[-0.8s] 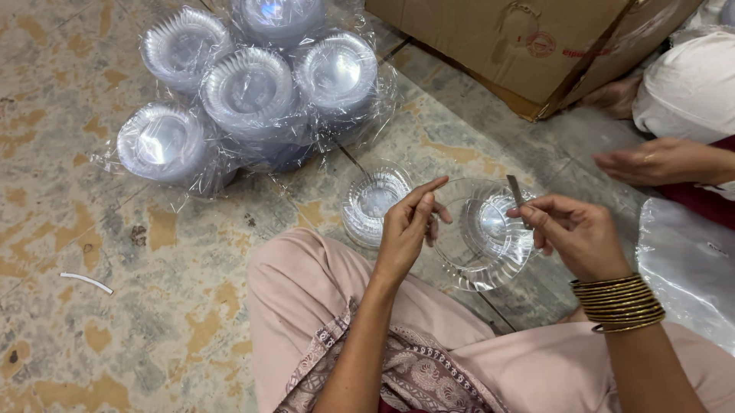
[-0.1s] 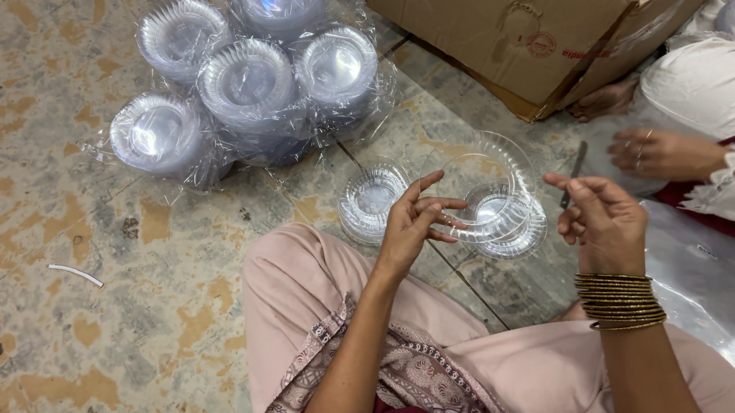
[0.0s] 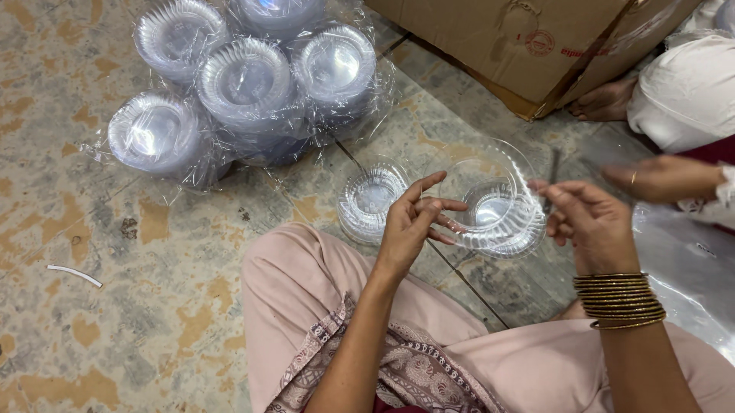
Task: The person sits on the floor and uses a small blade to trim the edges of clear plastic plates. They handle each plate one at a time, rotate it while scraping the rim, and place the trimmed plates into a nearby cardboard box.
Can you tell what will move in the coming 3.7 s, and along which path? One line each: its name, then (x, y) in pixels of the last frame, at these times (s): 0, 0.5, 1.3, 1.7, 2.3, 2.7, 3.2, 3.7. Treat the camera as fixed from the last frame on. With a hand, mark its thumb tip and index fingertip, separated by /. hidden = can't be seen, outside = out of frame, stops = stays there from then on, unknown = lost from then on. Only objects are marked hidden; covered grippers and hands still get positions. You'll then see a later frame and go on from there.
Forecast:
clear plastic plate: (486, 193) (480, 143) (530, 69) (466, 95) outside hidden hidden hidden
small metal blade: (552, 180) hidden hidden (523, 196) (507, 215) (512, 215) (498, 231) (499, 211)
left hand: (437, 200)/(442, 173) (434, 118)/(441, 102) (496, 57)/(448, 84) (465, 94)/(413, 90) outside (449, 90)/(454, 70) (345, 175)/(340, 164) (347, 151)/(344, 150)
right hand: (558, 191)/(549, 192) (538, 197)/(530, 200) (537, 204)/(535, 206) (532, 211)/(537, 209) (515, 222)/(519, 222) (515, 224)/(518, 222) (506, 237)/(512, 236) (507, 217)/(509, 218)

